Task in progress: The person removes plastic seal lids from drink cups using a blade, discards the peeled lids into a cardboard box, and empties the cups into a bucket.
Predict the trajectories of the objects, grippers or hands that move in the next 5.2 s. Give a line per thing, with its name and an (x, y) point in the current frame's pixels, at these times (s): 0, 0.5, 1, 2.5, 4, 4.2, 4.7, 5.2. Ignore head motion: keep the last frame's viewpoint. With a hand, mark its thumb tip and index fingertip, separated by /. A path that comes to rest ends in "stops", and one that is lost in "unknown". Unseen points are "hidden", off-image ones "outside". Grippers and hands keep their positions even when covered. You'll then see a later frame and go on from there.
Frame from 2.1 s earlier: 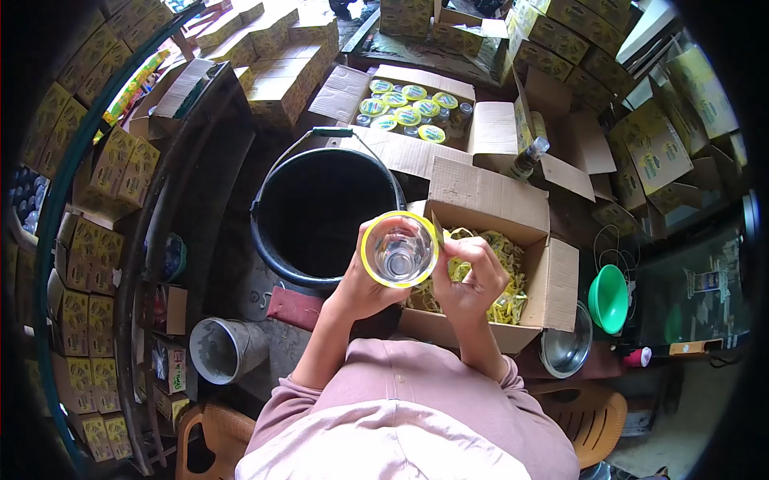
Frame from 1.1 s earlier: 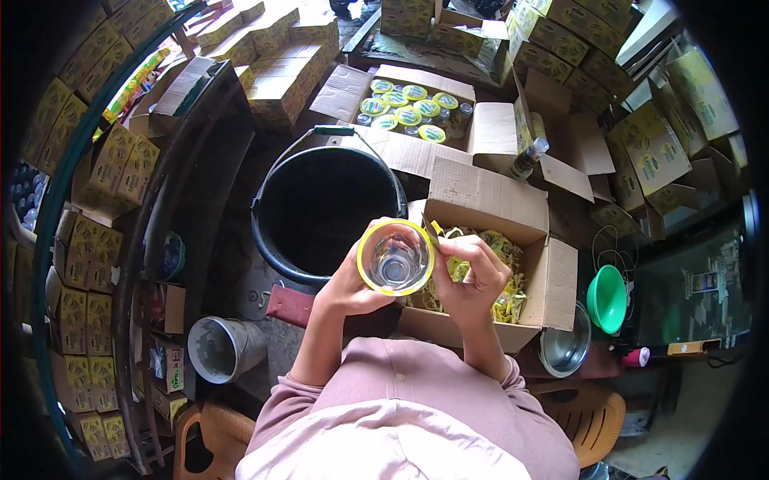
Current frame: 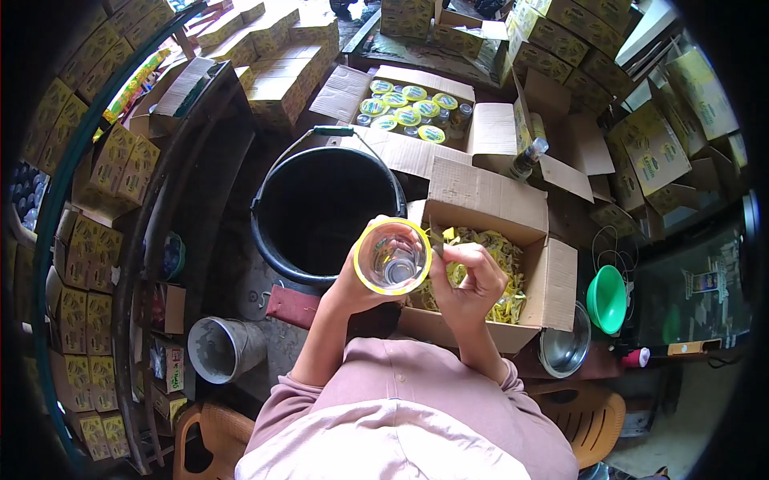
clear plastic cup with yellow rim: (392, 257) (396, 262) (401, 266) (402, 255) (412, 262) (415, 264) (418, 269) (425, 262)
flat metal blade: (436, 238) (437, 239) (437, 233) (443, 242) (459, 245) (467, 240) (464, 242) (480, 248)
left hand: (421, 287)/(411, 234) (420, 293)/(417, 242) (416, 301)/(419, 244) (419, 290)/(414, 229) (421, 299)/(423, 234) (422, 301)/(425, 236) (422, 305)/(432, 244) (428, 301)/(439, 237)
right hand: (434, 254)/(443, 251) (434, 256)/(443, 251) (436, 250)/(444, 244) (439, 259)/(450, 256) (448, 266)/(458, 260) (455, 264)/(464, 260) (453, 265)/(463, 261) (466, 269)/(477, 267)

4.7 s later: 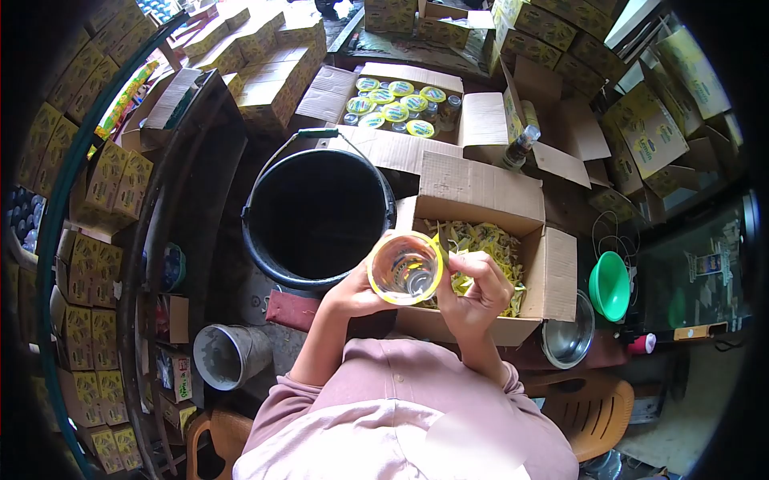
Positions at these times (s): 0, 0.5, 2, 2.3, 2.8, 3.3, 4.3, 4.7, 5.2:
clear plastic cup with yellow rim: (405, 269) (410, 263) (324, 218) (320, 225) (324, 225) (329, 215) (380, 184) (390, 194) (405, 212)
flat metal blade: (443, 241) (459, 248) (438, 284) (407, 293) (405, 297) stops
left hand: (411, 306)/(418, 243) (416, 302)/(425, 235) (290, 224)/(310, 203) (288, 228)/(309, 208) (290, 225)/(310, 208) (293, 219)/(315, 208) (326, 228)/(303, 204) (362, 221)/(340, 193) (387, 248)/(354, 206)
right hand: (440, 263)/(449, 259) (454, 267)/(464, 264) (437, 289)/(442, 269) (410, 299)/(411, 278) (414, 294)/(421, 277) (453, 242)/(484, 202) (410, 188)/(411, 173) (434, 199)/(419, 184) (447, 212)/(431, 181)

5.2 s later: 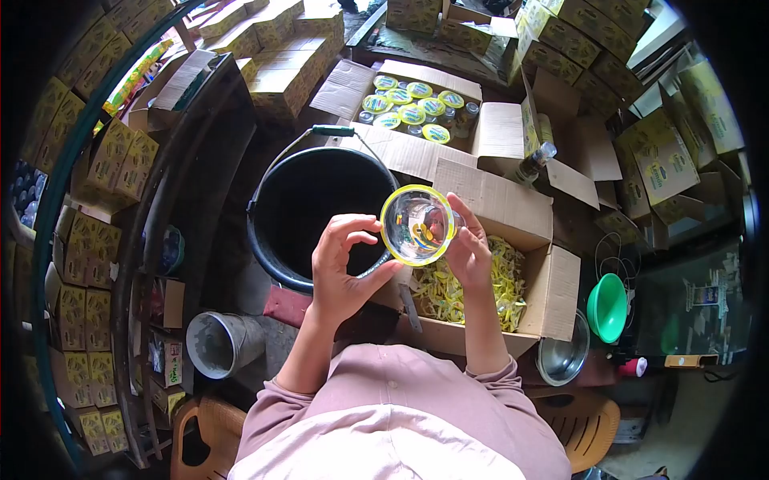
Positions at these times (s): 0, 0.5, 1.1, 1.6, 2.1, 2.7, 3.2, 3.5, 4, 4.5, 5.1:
clear plastic cup with yellow rim: (419, 224) (404, 240) (571, 146) (542, 156) (540, 159) (544, 154) stops
flat metal blade: (411, 310) (411, 310) (411, 310) (411, 310) (411, 310) (411, 310) (411, 310) (411, 310) (411, 310) (435, 290) (465, 263)
plastic cup with yellow lemon seal: (435, 134) (435, 134) (435, 134) (435, 134) (435, 134) (436, 133) (469, 122) (410, 191) (330, 251) (305, 243) (319, 220)
left hand: (401, 264)/(372, 220) (331, 242)/(284, 225) (325, 243)/(298, 229) (324, 242)/(303, 229) (324, 242)/(304, 230) (328, 245)/(308, 231) (333, 247)/(310, 231) (362, 260)/(318, 225) (349, 265)/(330, 240) (334, 253)/(321, 241) (338, 238)/(333, 221)
right hand: (463, 230)/(449, 196) (420, 258)/(431, 232) (578, 133)/(590, 132) (525, 164)/(544, 157) (523, 167)/(537, 162) (430, 136)/(456, 121) (456, 130)/(485, 108) (402, 223)/(421, 148) (393, 265)/(409, 235) (429, 301)/(436, 283) (468, 279)/(477, 260)

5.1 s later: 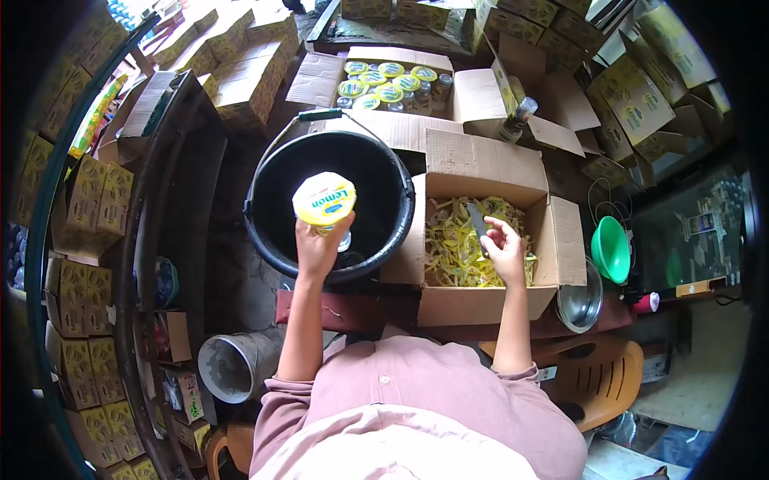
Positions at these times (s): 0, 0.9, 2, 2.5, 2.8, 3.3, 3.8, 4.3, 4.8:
flat metal blade: (477, 222) (433, 190) (341, 198) (325, 202) (323, 203) (328, 217) (357, 211) (333, 212) (333, 216)
plastic cup with yellow lemon seal: (326, 203) (332, 212) (335, 215) (335, 215) (334, 214) (332, 214) (336, 217) (343, 220) (346, 221)
left hand: (351, 215)/(342, 200) (359, 218)/(328, 192) (358, 223)/(328, 196) (349, 223)/(324, 195) (347, 221)/(325, 198) (349, 224)/(321, 199) (360, 229)/(331, 196) (365, 235)/(340, 199) (367, 239)/(342, 200)
right hand: (483, 238)/(488, 218) (438, 204)/(446, 187) (373, 222)/(355, 199) (349, 225)/(333, 205) (344, 233)/(337, 214) (352, 242)/(338, 224) (393, 228)/(369, 210) (371, 219)/(343, 217) (376, 217)/(343, 218)

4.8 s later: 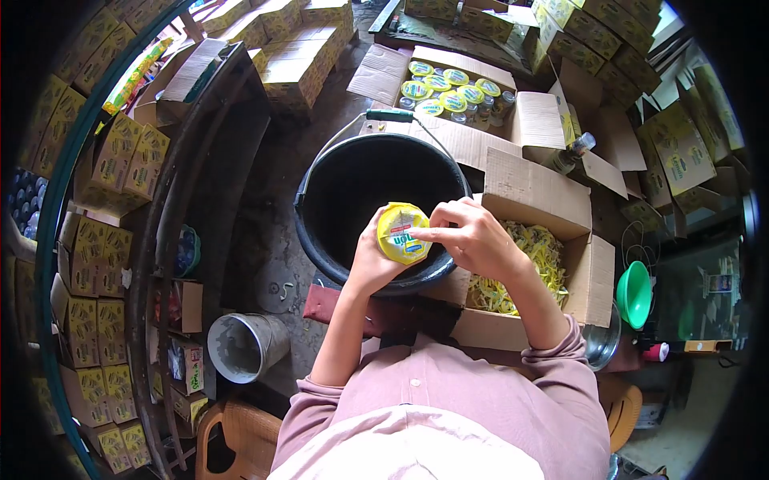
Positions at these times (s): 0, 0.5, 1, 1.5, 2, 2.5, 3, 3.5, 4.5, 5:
flat metal blade: (402, 232) (405, 230) (401, 229) (401, 231) (403, 228) (406, 228) (434, 221) (518, 266) (531, 286) (541, 276)
plastic cup with yellow lemon seal: (404, 233) (404, 233) (405, 233) (407, 234) (405, 233) (402, 231) (402, 229) (376, 237) (350, 217) (356, 200)
left hand: (428, 259)/(408, 213) (428, 260)/(408, 213) (429, 255)/(409, 212) (427, 253)/(408, 214) (428, 252)/(409, 215) (428, 253)/(406, 212) (426, 248)/(403, 211) (397, 243)/(388, 209) (367, 229)/(374, 203) (379, 222)/(376, 174)
right hand: (444, 240)/(413, 236) (444, 235)/(415, 233) (437, 237)/(409, 235) (438, 235)/(413, 233) (442, 235)/(414, 235) (440, 232)/(417, 230) (472, 221)/(449, 220) (532, 278)/(530, 263) (537, 300)/(541, 286) (547, 290)/(552, 275)

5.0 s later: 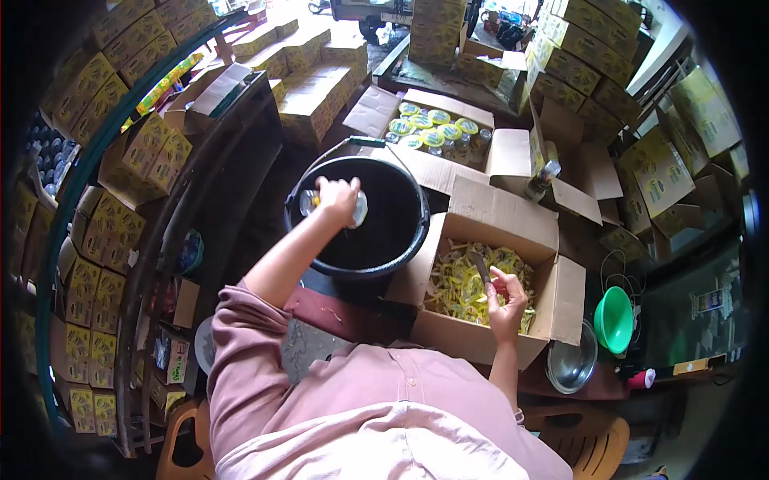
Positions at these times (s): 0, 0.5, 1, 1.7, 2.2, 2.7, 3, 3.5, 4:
flat metal blade: (483, 271) (479, 266) (496, 260) (501, 261) (462, 241) (414, 221) (410, 220) (405, 223) (412, 231)
plastic cup with yellow lemon seal: (333, 205) (342, 242) (347, 246) (346, 256) (377, 209) (389, 221) (391, 224) (389, 225) (399, 231)
left hand: (350, 224)/(351, 186) (352, 257)/(345, 240) (352, 261)/(344, 244) (346, 274)/(338, 261) (376, 219)/(378, 193) (392, 242)/(371, 197) (397, 245)/(374, 198) (396, 249)/(379, 197) (407, 259)/(396, 212)
right hand: (491, 285)/(492, 270) (487, 281)/(490, 266) (498, 276)/(503, 265) (501, 277)/(509, 265) (462, 259)/(465, 245) (443, 232)/(436, 221) (439, 235)/(433, 220) (432, 236)/(426, 223) (433, 229)/(428, 202)

